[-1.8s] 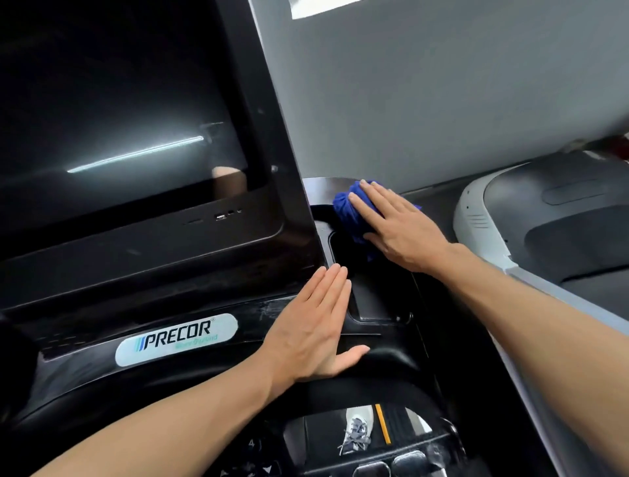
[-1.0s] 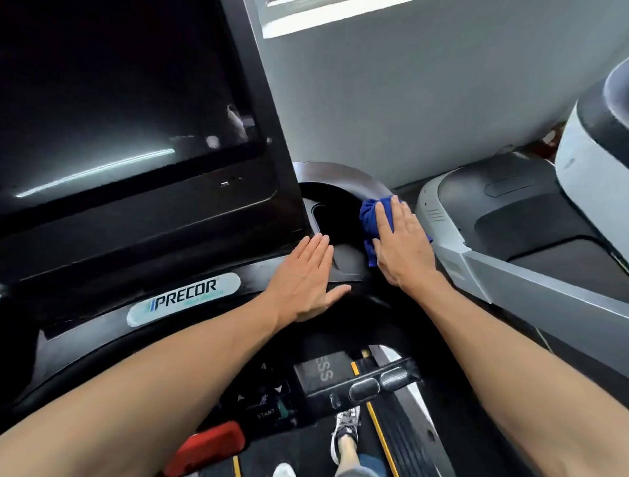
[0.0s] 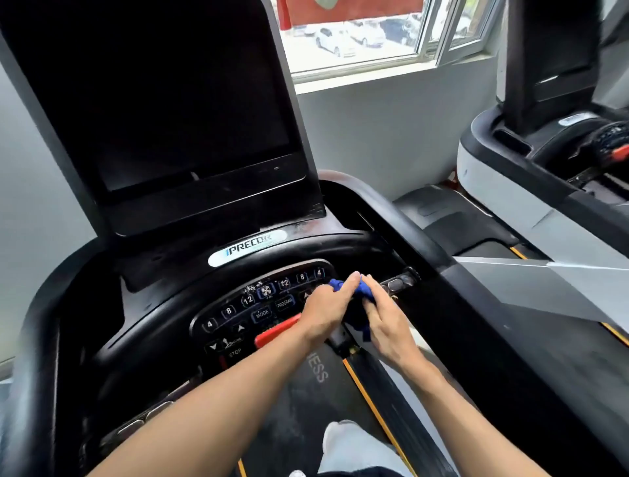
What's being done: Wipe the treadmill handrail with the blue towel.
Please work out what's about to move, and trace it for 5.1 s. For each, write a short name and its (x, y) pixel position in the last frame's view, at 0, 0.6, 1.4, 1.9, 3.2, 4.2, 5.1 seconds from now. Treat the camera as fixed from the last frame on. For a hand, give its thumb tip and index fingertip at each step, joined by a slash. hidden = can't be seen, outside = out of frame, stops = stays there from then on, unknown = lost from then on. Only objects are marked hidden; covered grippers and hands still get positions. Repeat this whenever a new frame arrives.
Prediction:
blue towel: (357, 294) (374, 261) (307, 239) (278, 246) (402, 321) (404, 272) (398, 290)
left hand: (365, 274)/(351, 310) (320, 247)/(321, 245) (275, 265)/(272, 240) (273, 265)/(270, 241) (407, 309)/(392, 306) (377, 311)/(377, 289) (357, 317)/(356, 296)
right hand: (365, 298)/(360, 276) (384, 246)/(377, 246) (316, 254)/(308, 233) (288, 252)/(282, 232) (409, 309)/(403, 310) (408, 297)/(404, 275) (405, 308)/(401, 277)

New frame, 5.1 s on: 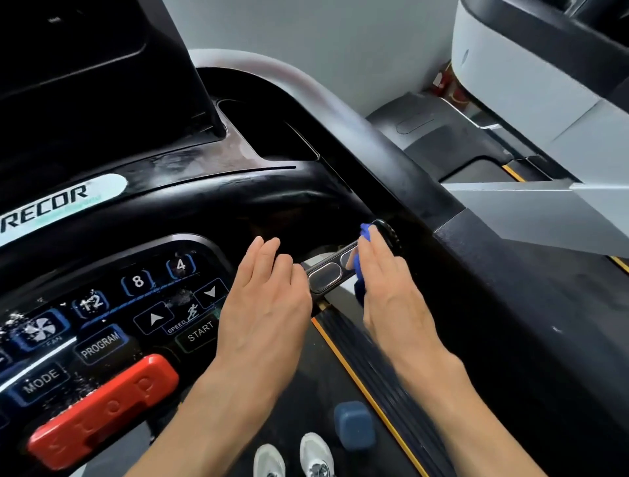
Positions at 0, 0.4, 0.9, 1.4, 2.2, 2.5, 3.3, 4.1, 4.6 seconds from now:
blue towel: (361, 264) (320, 268) (349, 268) (297, 296) (282, 323) (289, 291) (281, 308) (310, 290) (344, 261)
left hand: (287, 325)/(282, 288) (283, 331)/(279, 298) (283, 330)/(257, 295) (258, 348)/(238, 269) (259, 340)/(237, 268) (257, 343)/(237, 267) (256, 349)/(233, 271) (249, 343)/(232, 273) (246, 343)/(231, 271)
right hand: (374, 294)/(365, 241) (342, 316)/(323, 262) (361, 307)/(346, 254) (324, 336)/(300, 269) (283, 312)/(262, 293) (287, 295)/(276, 247) (298, 286)/(281, 279) (323, 263)/(310, 259) (345, 294)/(349, 234)

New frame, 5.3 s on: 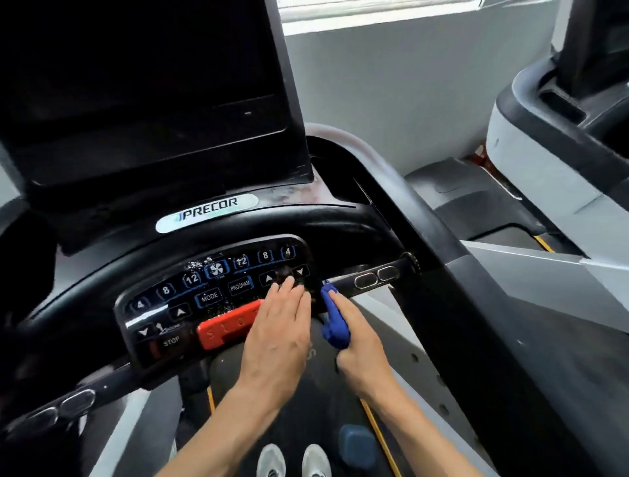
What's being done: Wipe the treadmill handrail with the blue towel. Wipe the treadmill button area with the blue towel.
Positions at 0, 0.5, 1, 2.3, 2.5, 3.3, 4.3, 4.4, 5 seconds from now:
blue towel: (334, 319) (247, 353) (131, 445) (34, 441) (37, 442) (24, 438) (3, 416) (1, 414) (50, 398)
left hand: (289, 334)/(300, 300) (242, 348)/(251, 341) (85, 425)/(97, 445) outside outside outside outside outside outside
right hand: (342, 353)/(332, 292) (263, 380)/(233, 315) (135, 431)/(105, 402) outside/(16, 439) (3, 475)/(18, 438) (42, 415)/(42, 417) (14, 436)/(15, 413) (21, 447)/(7, 427) (59, 421)/(29, 392)

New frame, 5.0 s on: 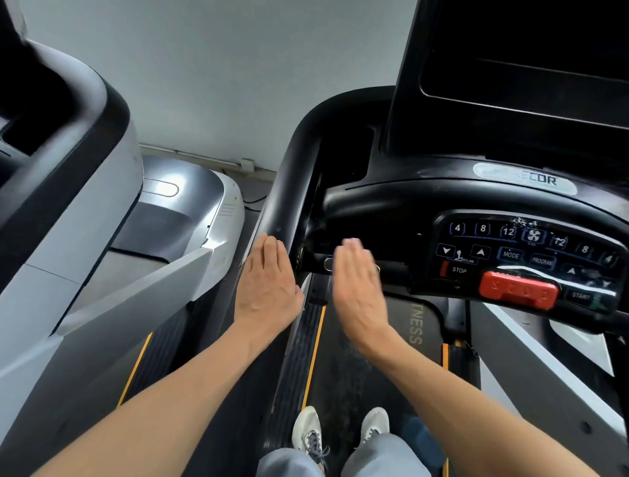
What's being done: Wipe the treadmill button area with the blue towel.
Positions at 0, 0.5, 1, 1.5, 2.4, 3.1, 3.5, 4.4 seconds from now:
blue towel: (353, 256) (387, 265) (384, 266) (317, 248) (332, 259) (381, 295) (491, 282) (458, 229)
left hand: (294, 288)/(271, 243) (293, 288)/(273, 246) (292, 287)/(274, 247) (290, 287)/(273, 247) (294, 286)/(275, 247) (355, 295)/(348, 297) (434, 290)/(423, 236) (434, 279)/(441, 211)
right hand: (353, 275)/(351, 243) (405, 291)/(407, 254) (410, 287)/(408, 253) (329, 283)/(315, 254) (361, 291)/(334, 263) (404, 323)/(386, 285) (498, 314)/(492, 271) (466, 259)/(467, 225)

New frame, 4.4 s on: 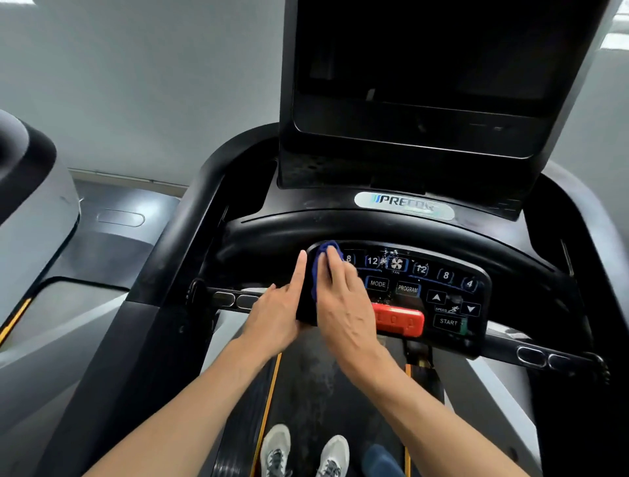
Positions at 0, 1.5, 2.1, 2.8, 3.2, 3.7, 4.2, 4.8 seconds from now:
blue towel: (323, 261) (350, 257) (445, 266) (335, 234) (454, 270) (494, 313) (475, 282) (437, 309)
left hand: (309, 310)/(297, 246) (308, 322)/(299, 251) (323, 325)/(328, 233) (316, 319)/(310, 232) (328, 327)/(342, 240) (343, 327)/(359, 249) stops
right hand: (329, 290)/(333, 256) (344, 284)/(357, 254) (434, 280)/(460, 261) (327, 265)/(333, 243) (437, 282)/(464, 258) (480, 326)/(504, 306) (464, 325)/(475, 289) (431, 367)/(438, 315)

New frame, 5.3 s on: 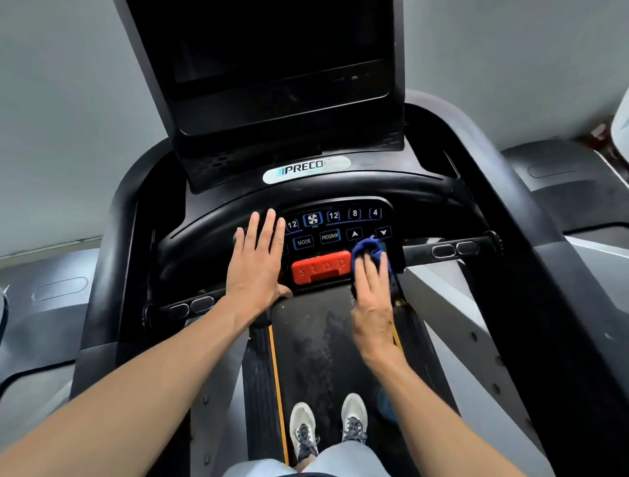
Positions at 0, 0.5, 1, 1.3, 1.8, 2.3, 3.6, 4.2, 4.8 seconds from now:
blue towel: (368, 252) (279, 262) (313, 246) (314, 245) (274, 226) (253, 210) (270, 210) (393, 217) (315, 247)
left hand: (296, 293)/(278, 218) (263, 305)/(236, 236) (265, 302)/(237, 233) (264, 302)/(237, 234) (235, 301)/(236, 237) (217, 297)/(221, 242) (234, 251)/(228, 220) (320, 264)/(284, 208) (316, 274)/(285, 213)
right hand: (374, 302)/(367, 259) (284, 289)/(278, 274) (312, 272)/(307, 263) (317, 270)/(312, 257) (280, 263)/(279, 235) (253, 241)/(258, 215) (277, 235)/(270, 211) (379, 243)/(391, 218) (319, 269)/(307, 258)

